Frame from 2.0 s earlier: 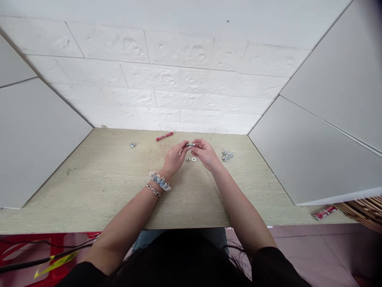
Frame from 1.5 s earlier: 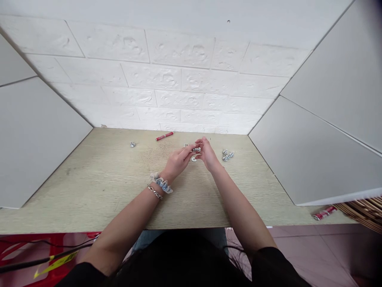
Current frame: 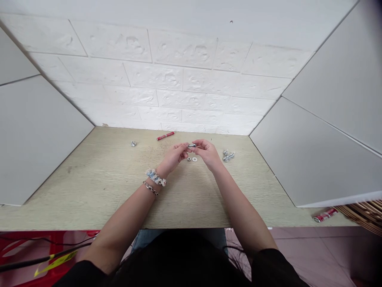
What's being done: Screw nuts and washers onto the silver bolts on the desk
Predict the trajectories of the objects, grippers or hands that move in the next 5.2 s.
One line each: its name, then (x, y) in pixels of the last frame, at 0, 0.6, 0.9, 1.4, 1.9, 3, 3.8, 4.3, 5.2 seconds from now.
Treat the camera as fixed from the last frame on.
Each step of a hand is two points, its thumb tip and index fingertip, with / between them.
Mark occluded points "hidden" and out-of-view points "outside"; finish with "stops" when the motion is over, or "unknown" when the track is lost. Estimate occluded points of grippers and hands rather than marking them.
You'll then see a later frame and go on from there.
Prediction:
silver bolt: (191, 145) (191, 148) (191, 147) (191, 150) (188, 146) hidden (183, 151) (183, 150) (190, 148)
left hand: (189, 144)/(191, 148) (191, 148)/(192, 149) (192, 149)/(191, 148) (194, 152)/(194, 150) (189, 144)/(187, 148) (188, 157)/(180, 158) (187, 148)/(183, 153) (185, 147)/(183, 153) (191, 146)/(195, 148)
right hand: (191, 149)/(192, 144) (191, 151)/(189, 146) (192, 148)/(191, 143) (194, 142)/(195, 157) (189, 150)/(188, 148) (186, 159)/(180, 160) (204, 154)/(198, 152) (204, 155)/(199, 156) (187, 153)/(185, 147)

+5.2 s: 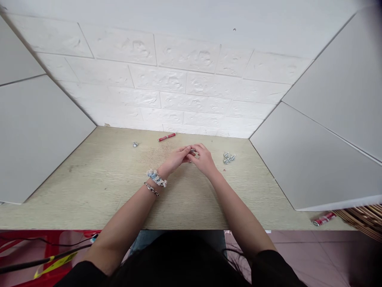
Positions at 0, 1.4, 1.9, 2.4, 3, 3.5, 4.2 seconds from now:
silver bolt: (192, 149) (192, 148) (181, 140) (182, 141) (185, 143) (187, 145) (191, 148)
silver washer: hidden (198, 148) (202, 157) stops
left hand: (193, 148)/(196, 150) (187, 143)/(188, 151) (178, 138)/(181, 144) (180, 138)/(182, 145) (183, 140)/(184, 147) (185, 141)/(185, 147) (191, 146)/(191, 150)
right hand: (189, 154)/(187, 149) (193, 150)/(193, 145) (205, 151)/(204, 148) (203, 159)/(202, 158) (202, 159)/(201, 157) (201, 147)/(198, 145) (195, 147)/(196, 156)

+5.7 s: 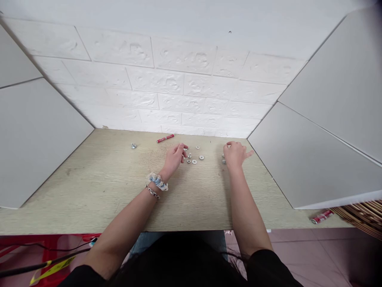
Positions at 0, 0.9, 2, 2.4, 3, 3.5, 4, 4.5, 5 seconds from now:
silver bolt: hidden (209, 145) (193, 148) stops
left hand: (184, 144)/(189, 149) (178, 141)/(183, 145) (193, 153)/(193, 145) (193, 154)/(195, 147) (193, 152)/(196, 148) (192, 149)/(196, 152) stops
right hand: (227, 146)/(227, 145) (212, 142)/(210, 145) (196, 144)/(192, 150) (195, 145)/(192, 153) (194, 147)/(194, 154) (193, 151)/(192, 151) (192, 152)/(193, 146) (193, 151)/(193, 153) (194, 152)/(193, 153)

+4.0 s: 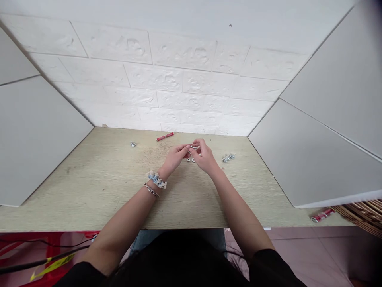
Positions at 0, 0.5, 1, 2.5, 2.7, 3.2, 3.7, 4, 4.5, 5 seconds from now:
right hand: (191, 150)/(192, 144) (192, 149)/(192, 151) (193, 150)/(192, 151) (194, 143)/(193, 152) (194, 143)/(193, 155) (193, 148)/(192, 147) (194, 143)/(191, 151) (195, 143)/(196, 144) (192, 145)/(192, 151) (195, 142)/(190, 152)

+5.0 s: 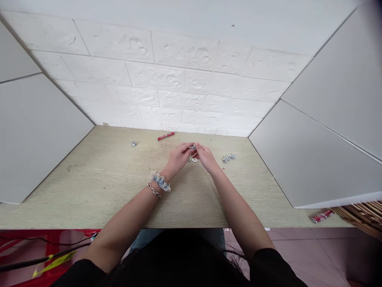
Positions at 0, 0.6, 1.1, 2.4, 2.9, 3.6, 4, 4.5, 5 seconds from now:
right hand: (196, 142)/(191, 151) (195, 142)/(191, 152) (197, 142)/(194, 146) (196, 141)/(193, 154) (198, 144)/(197, 143) (197, 141)/(194, 150) (195, 149)/(196, 144) (195, 142)/(194, 151) (199, 139)/(195, 148)

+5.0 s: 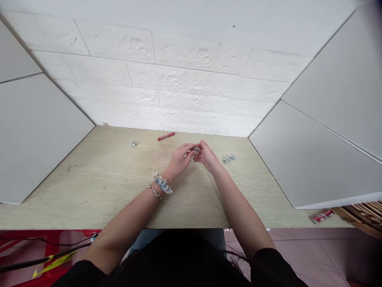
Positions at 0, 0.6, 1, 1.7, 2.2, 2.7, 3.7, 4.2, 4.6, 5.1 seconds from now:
right hand: (200, 139)/(195, 148) (196, 143)/(193, 149) (196, 147)/(197, 143) (194, 143)/(194, 154) (194, 144)/(195, 149) (191, 149)/(195, 146) (197, 141)/(194, 150) (194, 143)/(193, 155) (191, 147)/(193, 149) (194, 151)/(195, 147)

